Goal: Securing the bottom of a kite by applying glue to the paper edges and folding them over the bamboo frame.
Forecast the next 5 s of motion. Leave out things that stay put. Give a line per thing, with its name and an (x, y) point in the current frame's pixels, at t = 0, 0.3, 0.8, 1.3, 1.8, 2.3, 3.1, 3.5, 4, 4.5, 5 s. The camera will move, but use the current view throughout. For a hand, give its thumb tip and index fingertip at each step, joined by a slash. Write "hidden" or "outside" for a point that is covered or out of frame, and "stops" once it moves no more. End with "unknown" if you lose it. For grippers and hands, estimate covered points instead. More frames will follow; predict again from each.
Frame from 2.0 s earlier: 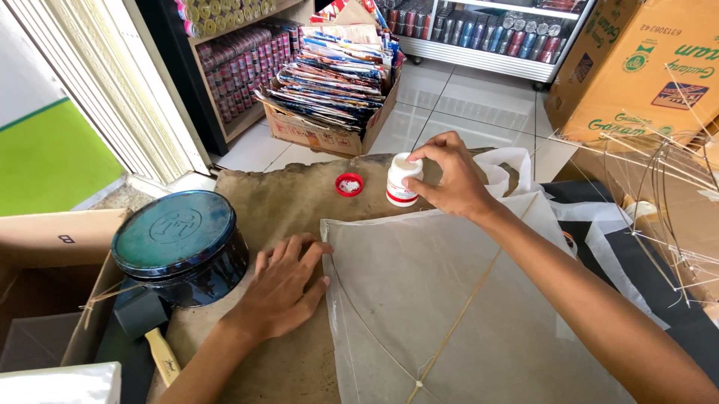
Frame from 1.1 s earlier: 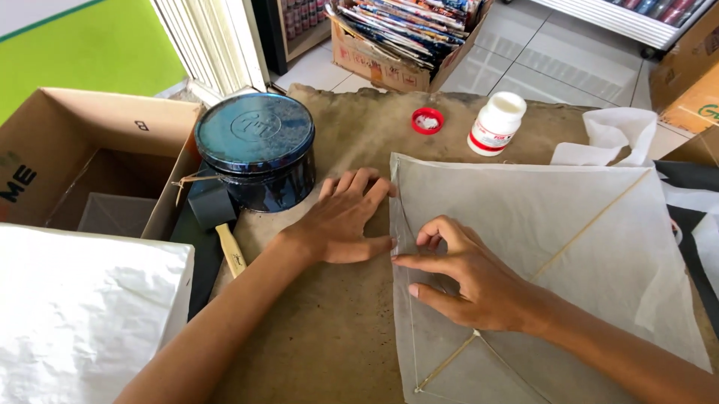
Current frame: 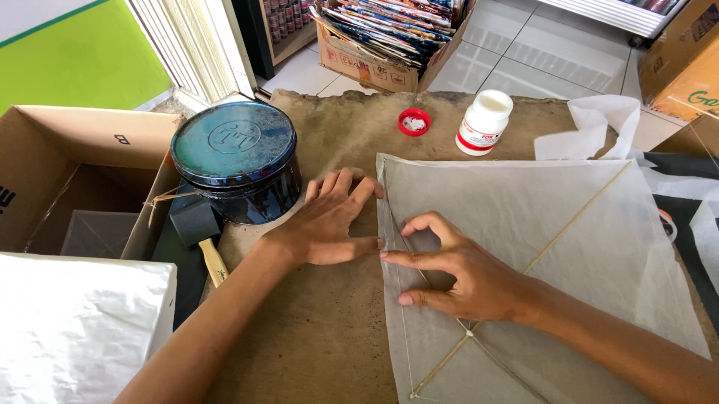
white paper kite with bamboo frame: (526, 270) (525, 274) (523, 276) (518, 275) (515, 277) (516, 278) (516, 279) (520, 278) (525, 277) (542, 324) (542, 325)
left hand: (382, 244)/(382, 202) (382, 259)/(379, 203) (382, 261)/(378, 205) (378, 268)/(377, 208) (378, 268)/(377, 210) (380, 270)/(378, 211) (381, 269)/(377, 213) (378, 269)/(376, 215) (387, 267)/(377, 208) (399, 289)/(382, 214) (400, 175)/(402, 161)
right hand: (403, 302)/(382, 260) (405, 300)/(385, 274) (405, 301)/(383, 278) (403, 301)/(384, 278) (405, 300)/(383, 278) (407, 326)/(384, 295) (406, 341)/(385, 302) (409, 355)/(384, 327) (409, 175)/(396, 142) (447, 194)/(433, 163) (432, 195)/(419, 155)

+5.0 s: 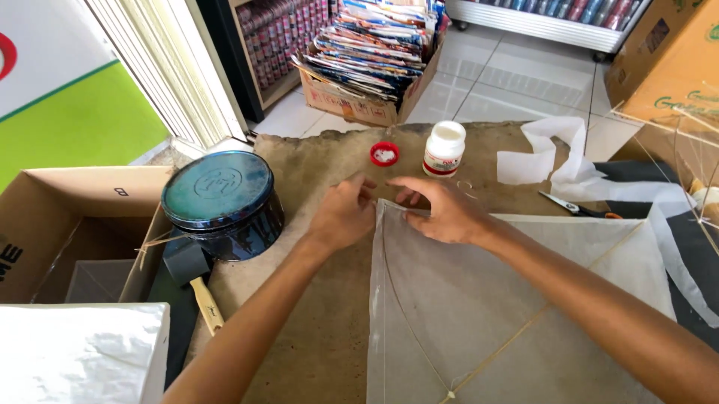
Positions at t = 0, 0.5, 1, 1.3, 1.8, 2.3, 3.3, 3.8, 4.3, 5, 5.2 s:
left hand: (374, 203)/(376, 189) (378, 203)/(380, 187) (381, 204)/(378, 189) (379, 204)/(376, 192) (382, 204)/(378, 198) (377, 207)/(373, 193) (378, 219)/(371, 201) stops

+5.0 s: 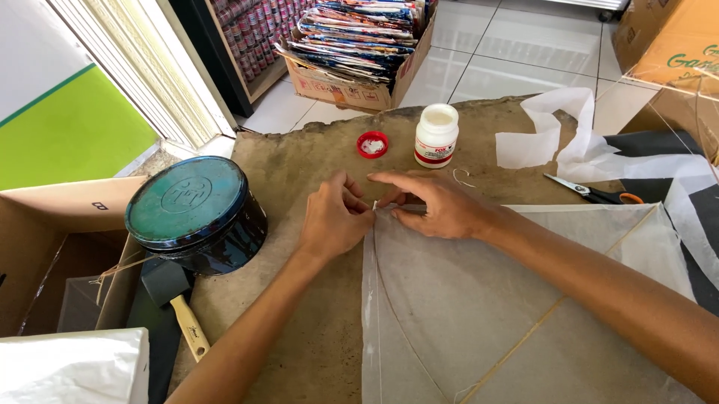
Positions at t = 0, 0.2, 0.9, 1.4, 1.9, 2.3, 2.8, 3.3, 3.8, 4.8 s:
left hand: (367, 215)/(361, 201) (364, 212)/(361, 202) (379, 208)/(363, 198) (384, 207)/(362, 202) (359, 208)/(352, 198) (352, 211)/(358, 190) (356, 230)/(372, 210) (361, 228)/(363, 203) (389, 246)/(367, 236) (379, 244)/(376, 245)
right hand: (393, 216)/(370, 177) (395, 214)/(368, 175) (393, 217)/(371, 171) (396, 216)/(371, 172) (397, 216)/(362, 170) (399, 218)/(361, 173) (398, 222)/(369, 159) (397, 222)/(372, 166) (398, 219)/(368, 174) (398, 221)/(367, 188)

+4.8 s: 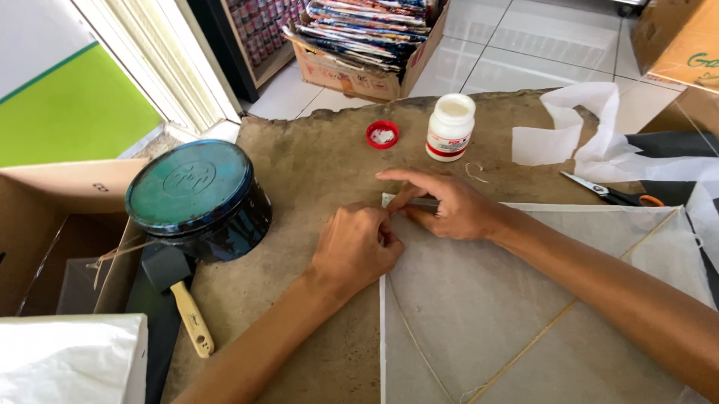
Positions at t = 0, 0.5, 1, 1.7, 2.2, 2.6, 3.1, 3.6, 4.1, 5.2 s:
left hand: (385, 237)/(382, 239) (386, 234)/(384, 230) (355, 221)/(388, 222) (353, 227)/(381, 228) (350, 233)/(386, 236) (354, 230)/(385, 236) (352, 233)/(386, 237) (351, 233)/(386, 235) (348, 231)/(387, 229) (356, 241)/(385, 247)
right hand: (406, 215)/(376, 179) (404, 213)/(373, 181) (406, 211)/(375, 177) (404, 212)/(374, 179) (403, 212)/(367, 181) (407, 211)/(365, 182) (421, 207)/(374, 167) (419, 200)/(379, 161) (413, 199)/(375, 161) (413, 203)/(378, 167)

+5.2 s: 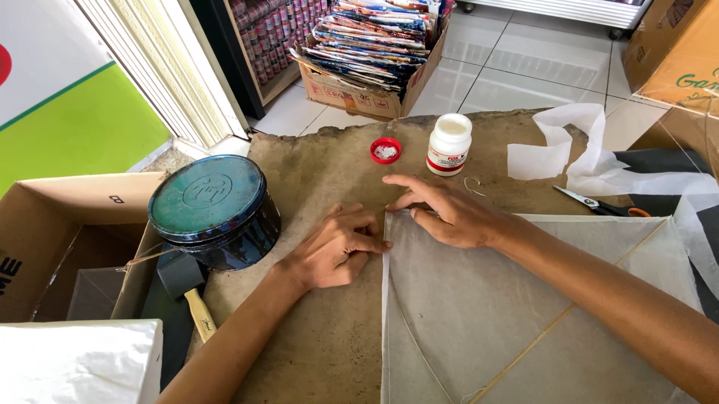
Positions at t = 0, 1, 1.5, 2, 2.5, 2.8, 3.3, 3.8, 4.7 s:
left hand: (363, 250)/(391, 255) (367, 253)/(392, 250) (389, 254)/(384, 255) (382, 228)/(365, 239) (382, 236)/(389, 236) (383, 243)/(394, 239) (378, 284)/(406, 283) (377, 298)/(404, 297) (414, 359)/(422, 372)
right hand: (416, 215)/(384, 181) (412, 216)/(387, 180) (432, 217)/(434, 212) (431, 198)/(436, 199) (434, 177)/(449, 192) (443, 187)/(442, 189) (480, 177)/(488, 194) (481, 224)/(481, 208) (482, 222)/(478, 220)

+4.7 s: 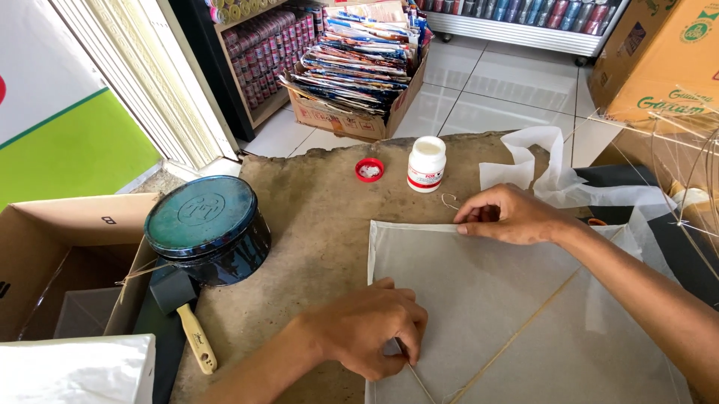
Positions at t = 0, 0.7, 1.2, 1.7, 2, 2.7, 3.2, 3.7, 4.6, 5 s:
white paper kite with bamboo frame: (509, 342) (511, 343) (506, 340) (504, 339) (502, 340) (504, 338) (511, 334) (518, 333) (490, 303) (485, 287)
left hand: (398, 359)/(405, 372) (394, 362)/(397, 375) (392, 361)/(397, 370) (389, 359)/(392, 370) (411, 382)/(414, 390) (418, 306)/(418, 311) (370, 210)/(383, 211) (370, 213)/(373, 203) (340, 187)/(346, 177) (332, 180)/(336, 172)
right hand: (458, 231)/(455, 230) (466, 234)/(461, 227) (465, 233)/(458, 226) (464, 239)/(459, 224) (461, 246)/(455, 230) (458, 237)/(454, 228) (485, 233)/(473, 218) (489, 223)/(477, 206) (611, 197)/(599, 153) (597, 184)/(590, 160)

